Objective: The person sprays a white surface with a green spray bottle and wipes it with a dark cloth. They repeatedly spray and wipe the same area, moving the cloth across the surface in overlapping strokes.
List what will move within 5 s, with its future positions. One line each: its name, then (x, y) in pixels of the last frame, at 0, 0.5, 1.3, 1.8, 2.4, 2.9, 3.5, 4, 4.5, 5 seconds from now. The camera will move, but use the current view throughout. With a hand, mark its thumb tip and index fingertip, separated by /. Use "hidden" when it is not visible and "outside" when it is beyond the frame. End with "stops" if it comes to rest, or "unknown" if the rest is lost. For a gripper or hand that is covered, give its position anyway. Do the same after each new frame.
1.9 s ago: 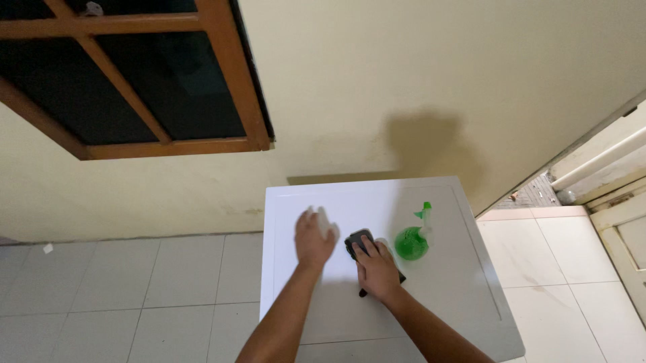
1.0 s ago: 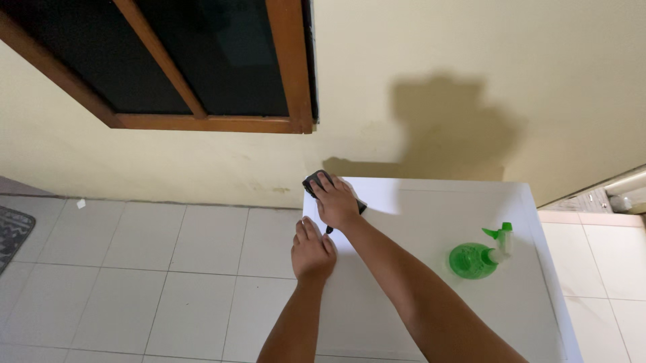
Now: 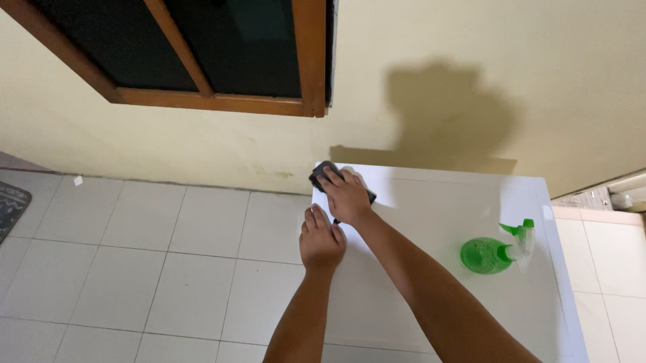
dark grey cloth: (337, 186) (337, 180) (337, 184) (345, 187) (336, 194) (334, 199) (338, 188) (337, 176) stops
left hand: (335, 227)/(313, 206) (335, 225)/(313, 205) (335, 228)/(313, 208) (338, 229)/(316, 207) (326, 255)/(302, 238) stops
right hand: (330, 196)/(321, 180) (330, 192)/(321, 173) (330, 191)/(320, 172) (338, 197)/(325, 178) (334, 200)/(318, 187) (330, 205)/(314, 196) (335, 197)/(320, 181) (335, 183)/(319, 165) (339, 184)/(321, 168) (338, 185)/(319, 172)

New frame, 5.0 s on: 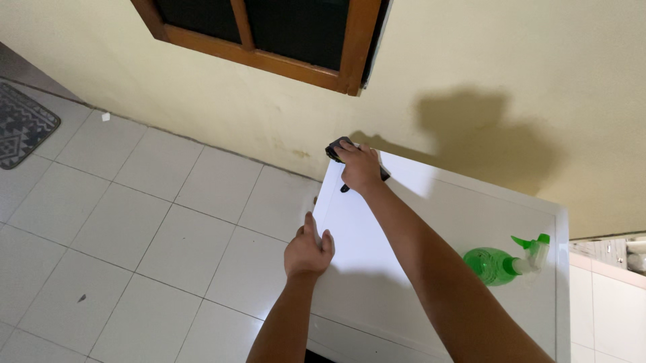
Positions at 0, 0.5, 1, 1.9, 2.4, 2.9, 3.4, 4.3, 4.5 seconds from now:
dark grey cloth: (353, 161) (351, 167) (351, 176) (350, 190) (347, 190) (346, 181) (354, 167) (350, 177) (345, 190)
left hand: (326, 233)/(306, 215) (326, 233)/(307, 214) (325, 232)/(305, 214) (326, 233)/(306, 214) (329, 236)/(319, 213) stops
right hand: (352, 169)/(336, 151) (349, 172)/(334, 157) (348, 183)/(335, 166) (346, 199)/(331, 182) (343, 198)/(329, 182) (343, 190)/(329, 171) (351, 174)/(339, 154) (347, 183)/(332, 167) (345, 196)/(328, 183)

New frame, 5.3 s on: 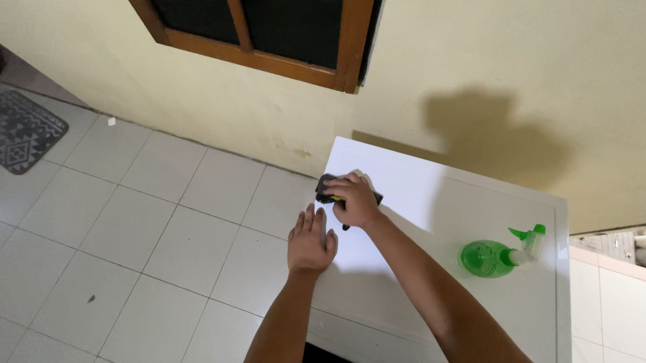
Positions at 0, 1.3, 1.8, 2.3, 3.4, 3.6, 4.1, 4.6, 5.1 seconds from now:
dark grey cloth: (344, 196) (348, 200) (355, 192) (361, 180) (364, 158) (363, 158) (362, 160) (363, 161) (375, 162)
right hand: (340, 205)/(328, 197) (327, 201)/(332, 193) (334, 190)/(340, 182) (343, 175)/(347, 169) (349, 152)/(350, 148) (348, 152)/(349, 147) (348, 154)/(348, 150) (349, 152)/(349, 147) (360, 153)/(360, 149)

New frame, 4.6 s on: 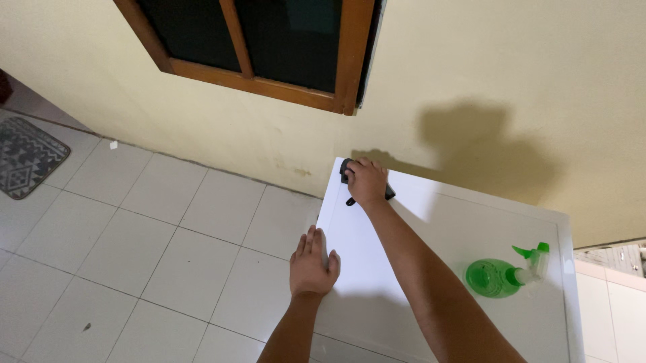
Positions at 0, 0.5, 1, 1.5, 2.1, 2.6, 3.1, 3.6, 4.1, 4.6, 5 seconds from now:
dark grey cloth: (363, 180) (375, 181) (374, 181) (367, 188) (360, 201) (356, 211) (358, 213) (358, 218) (347, 250) (341, 272) (339, 272)
left hand: (331, 254)/(316, 231) (331, 256)/(317, 232) (331, 255)/(317, 232) (330, 254)/(316, 230) (329, 253)/(315, 229) (331, 251)/(316, 228) (332, 251)/(317, 227) (331, 249)/(317, 226) (334, 250)/(329, 227) (334, 266)/(341, 242) (330, 267)/(347, 248)
right hand: (349, 172)/(349, 167) (360, 173)/(360, 169) (359, 172)/(359, 169) (350, 179)/(350, 176) (343, 193)/(343, 190) (338, 205)/(338, 202) (340, 206)/(340, 202) (339, 211)/(339, 207) (340, 247)/(343, 229) (460, 305)/(482, 298) (479, 267)/(526, 263)

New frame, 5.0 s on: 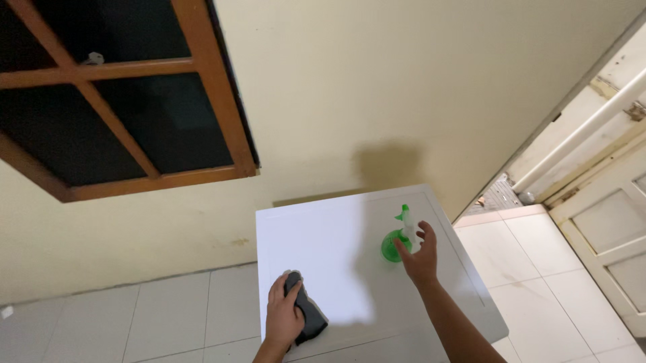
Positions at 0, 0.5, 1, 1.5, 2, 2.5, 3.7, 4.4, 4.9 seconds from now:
dark grey cloth: (302, 308) (309, 301) (308, 300) (295, 313) (288, 321) (285, 332) (293, 332) (303, 332) (291, 316)
green spray bottle: (399, 241) (393, 245) (379, 249) (332, 294) (323, 320) (327, 329) (390, 263) (403, 258) (403, 258)
left hand: (292, 308)/(299, 284) (321, 294)/(309, 269) (320, 292)/(296, 271) (302, 309)/(278, 289) (295, 319)/(270, 300) (291, 329)/(266, 309) (302, 330)/(285, 307) (289, 311)/(277, 295) (268, 305)/(264, 303)
right hand: (396, 242)/(421, 222) (388, 236)/(395, 234) (377, 242)/(381, 223) (310, 271)/(308, 272) (301, 294)/(300, 297) (311, 300)/(310, 303) (391, 247)/(396, 237) (367, 347)/(375, 319) (290, 341)/(284, 309)

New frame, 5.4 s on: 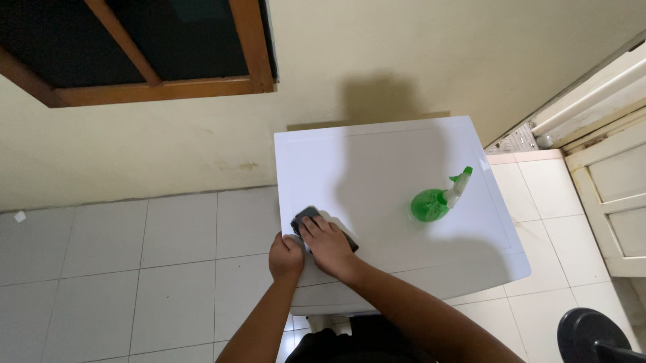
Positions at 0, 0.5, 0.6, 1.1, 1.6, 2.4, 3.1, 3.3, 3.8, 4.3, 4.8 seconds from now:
dark grey cloth: (319, 232) (317, 219) (317, 219) (313, 203) (317, 201) (317, 198) (315, 190) stops
left hand: (286, 235)/(287, 231) (287, 236)/(287, 234) (287, 235)/(288, 235) (283, 238)/(281, 237) (285, 236)/(284, 236) (285, 236)/(283, 235) (284, 238)/(282, 238) (284, 236)/(274, 232) (302, 232)/(276, 229) (302, 231)/(279, 231) (303, 229)/(272, 224)
right hand: (315, 245)/(302, 227) (313, 232)/(297, 214) (311, 238)/(300, 218) (309, 212)/(298, 210) (309, 217)/(305, 213) (296, 209)/(295, 198) (293, 199)/(291, 188) (292, 200)/(291, 189) (296, 207)/(292, 196) (295, 199)/(294, 188) (295, 201)/(294, 190)

